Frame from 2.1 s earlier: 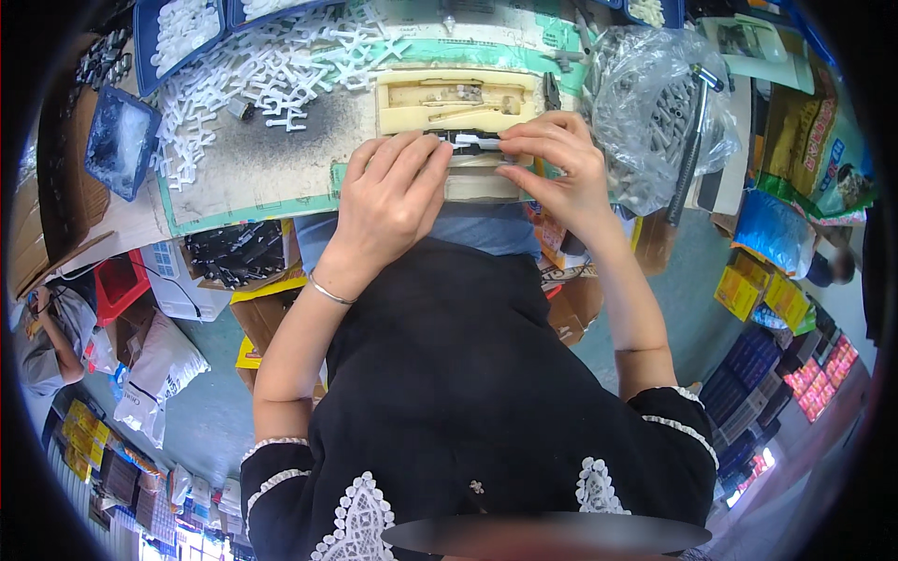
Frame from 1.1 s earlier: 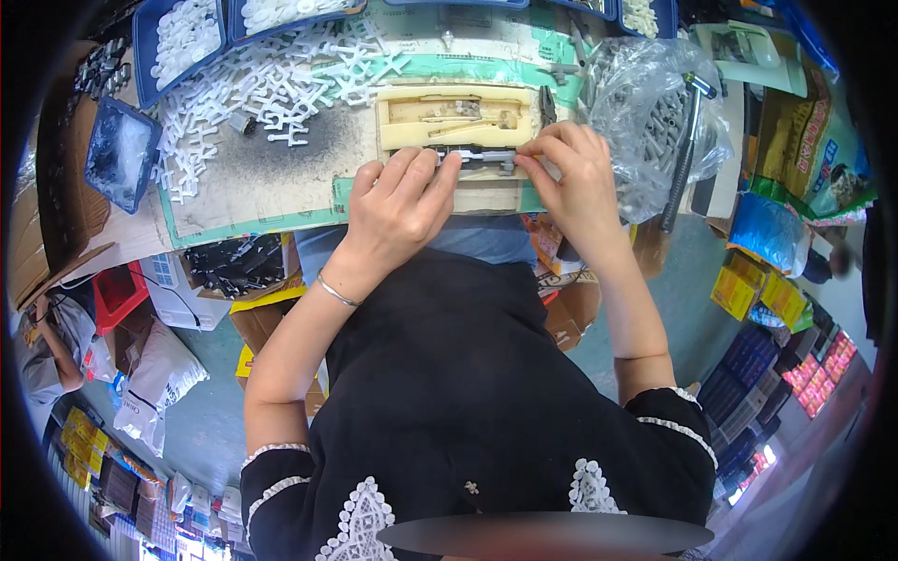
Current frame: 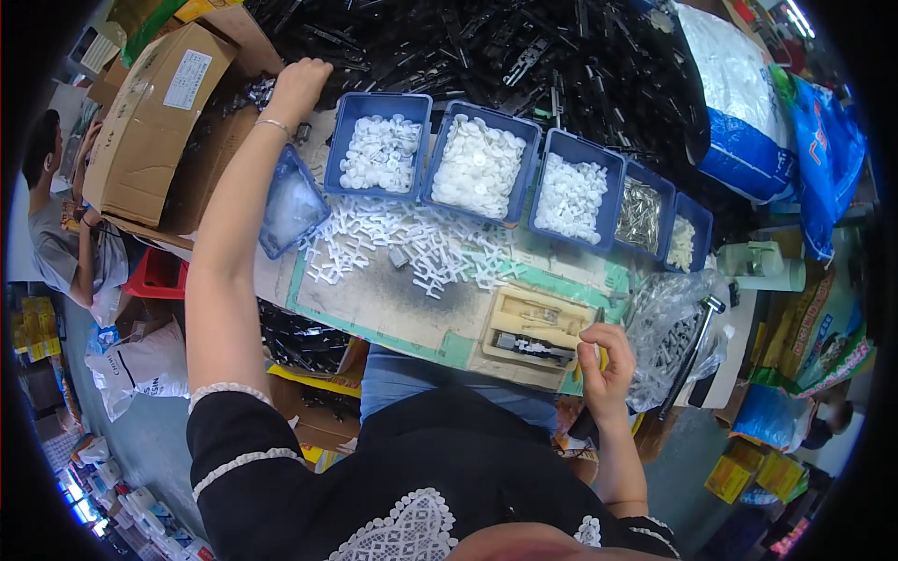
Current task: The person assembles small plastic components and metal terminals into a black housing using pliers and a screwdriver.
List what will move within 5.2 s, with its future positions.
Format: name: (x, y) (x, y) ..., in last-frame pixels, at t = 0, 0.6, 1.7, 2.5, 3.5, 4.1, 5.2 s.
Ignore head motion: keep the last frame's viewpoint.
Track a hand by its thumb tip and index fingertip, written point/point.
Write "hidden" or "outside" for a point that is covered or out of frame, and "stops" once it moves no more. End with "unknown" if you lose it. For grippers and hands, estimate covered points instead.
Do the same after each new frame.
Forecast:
small hammer with black grip: (692, 351) (692, 351) (700, 348) (593, 388) (599, 382) (587, 384) (562, 367)
black housing cover: hidden (507, 292) (546, 347) (549, 349) (548, 348) (548, 348) (529, 343)
left hand: (317, 82)/(328, 69) (505, 293)/(497, 258) (523, 352)/(537, 338) (528, 346)/(526, 349) (523, 354)/(530, 346) (530, 346)/(530, 338) (519, 387)/(532, 364)
right hand: (584, 345)/(587, 338) (549, 307)/(539, 299) (708, 314)/(720, 312) (598, 381)/(595, 365) (596, 368)/(596, 360) (578, 373)/(584, 355) (552, 354)/(554, 340)

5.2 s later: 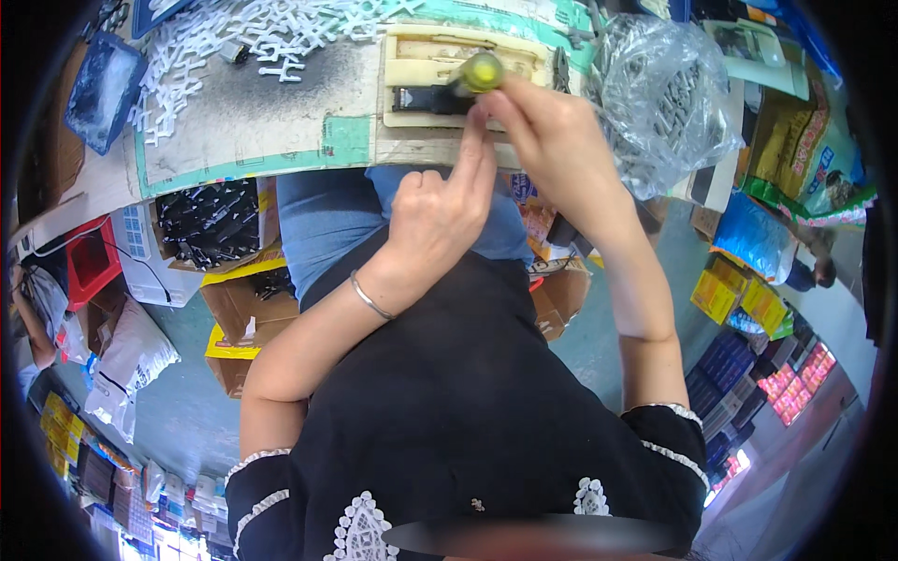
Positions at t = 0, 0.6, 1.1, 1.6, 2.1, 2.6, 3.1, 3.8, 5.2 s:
yellow-handled pliers: (561, 76) (561, 76) (561, 76) (561, 76) (558, 108) (566, 127) (555, 121) (557, 83) (559, 78)
small hammer with black grip: (516, 123) (492, 126) (718, 113) (699, 128) stops
black housing half: (452, 105) (452, 105) (452, 105) (472, 109) (461, 96) (464, 81) (465, 86) hidden hidden
black housing cover: (452, 98) (452, 98) (452, 98) (486, 98) (494, 75) (495, 59) (499, 67) hidden hidden
left hand: (463, 179)/(471, 141) (468, 188)/(476, 155) (475, 188)/(484, 151) (471, 121)/(478, 83) (501, 63)/(514, 35) (495, 76)/(503, 29) (490, 93)/(504, 46) (270, 265)/(271, 258) (261, 57)/(249, 25)
right hand: (495, 105)/(492, 85) (442, 103)/(440, 85) (718, 85)/(730, 83) (606, 126)/(616, 114) (544, 135)/(558, 140) (536, 193)/(551, 199) (524, 179)/(541, 187) (548, 112)/(566, 108) unknown

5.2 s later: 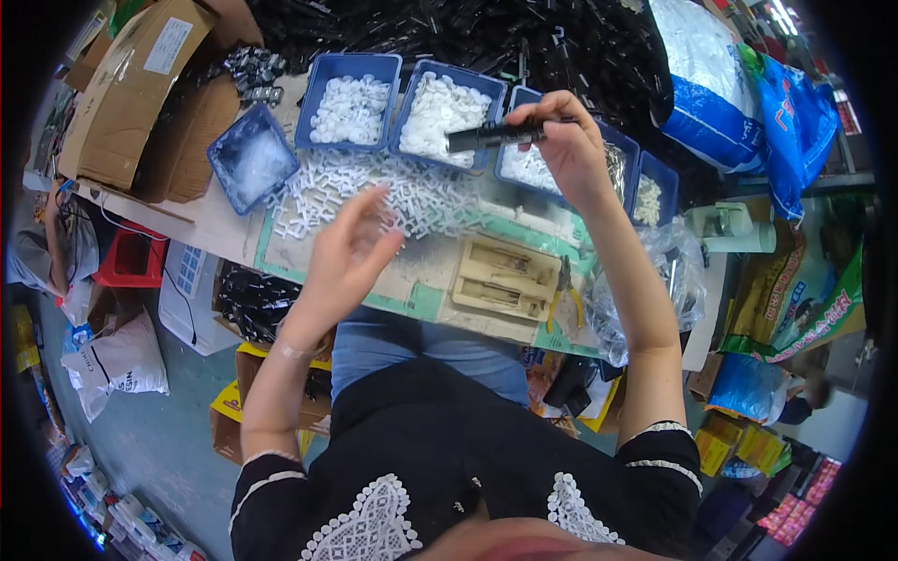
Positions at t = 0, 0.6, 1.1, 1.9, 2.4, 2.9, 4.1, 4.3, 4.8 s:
black housing half: (502, 135) (482, 288) (502, 298) stops
small gray metal block: (367, 209) (367, 209) (413, 240) (484, 289) (477, 291) stops
small white plastic gear: hidden hidden hidden hidden hidden hidden (505, 170) (514, 183) (524, 222)
left hand: (401, 237)/(395, 206) (469, 283)/(467, 265) (380, 222)/(374, 210) (462, 301)/(482, 293) (474, 307)/(480, 291) (528, 150)/(525, 144) (507, 174)/(511, 173) (505, 182)/(512, 181) (503, 220)/(518, 217)
right hand: (548, 125)/(542, 111) (507, 309)/(501, 293) (518, 317)/(519, 306) (526, 312)/(531, 312) (527, 329)/(539, 329) (712, 544)/(769, 522) (602, 181)/(603, 180) (608, 175)/(611, 176) (568, 232)/(570, 227)

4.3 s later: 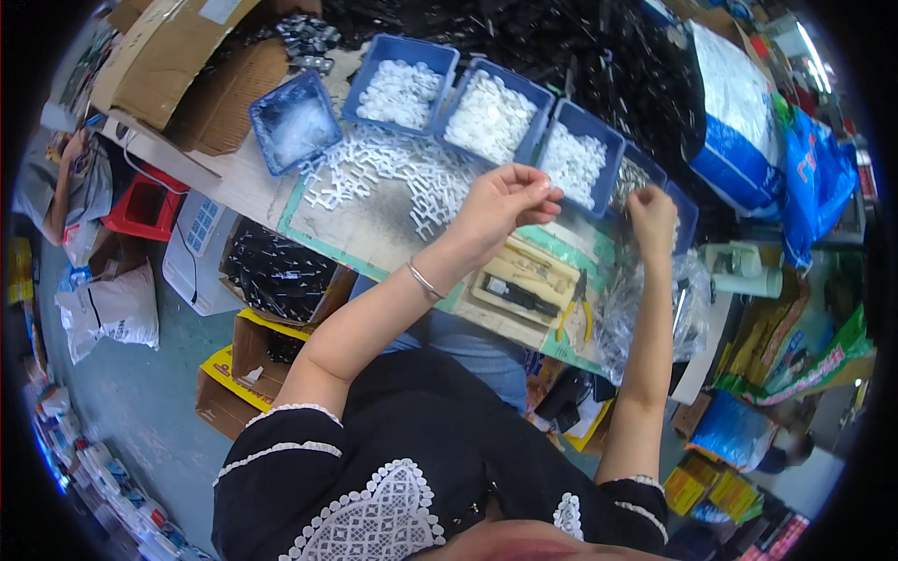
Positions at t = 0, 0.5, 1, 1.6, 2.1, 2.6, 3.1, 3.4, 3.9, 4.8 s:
small white plastic gear: (550, 185) (555, 224) (557, 253) (513, 324) (503, 293) (505, 293) (506, 291) (505, 291) (512, 290) (512, 290)
thin metal pin: hidden (592, 235) (574, 261) (520, 326) hidden hidden hidden hidden hidden hidden
left hand: (543, 183)/(548, 184) (538, 218)/(550, 218) (543, 245)/(557, 247) (488, 337)/(510, 325) (478, 309)/(494, 296) (489, 310)/(501, 298) (487, 309)/(503, 298) (496, 309)/(503, 299) (531, 172)/(537, 161) (497, 120)/(497, 106)
right hand: (634, 196)/(636, 197) (596, 240)/(599, 236) (578, 271)/(581, 261) (522, 335)/(527, 328) (514, 299)/(518, 293) (517, 296)/(526, 290) (522, 300)/(529, 296) (597, 240)/(605, 236) (625, 197)/(628, 197) (619, 221)/(620, 215)

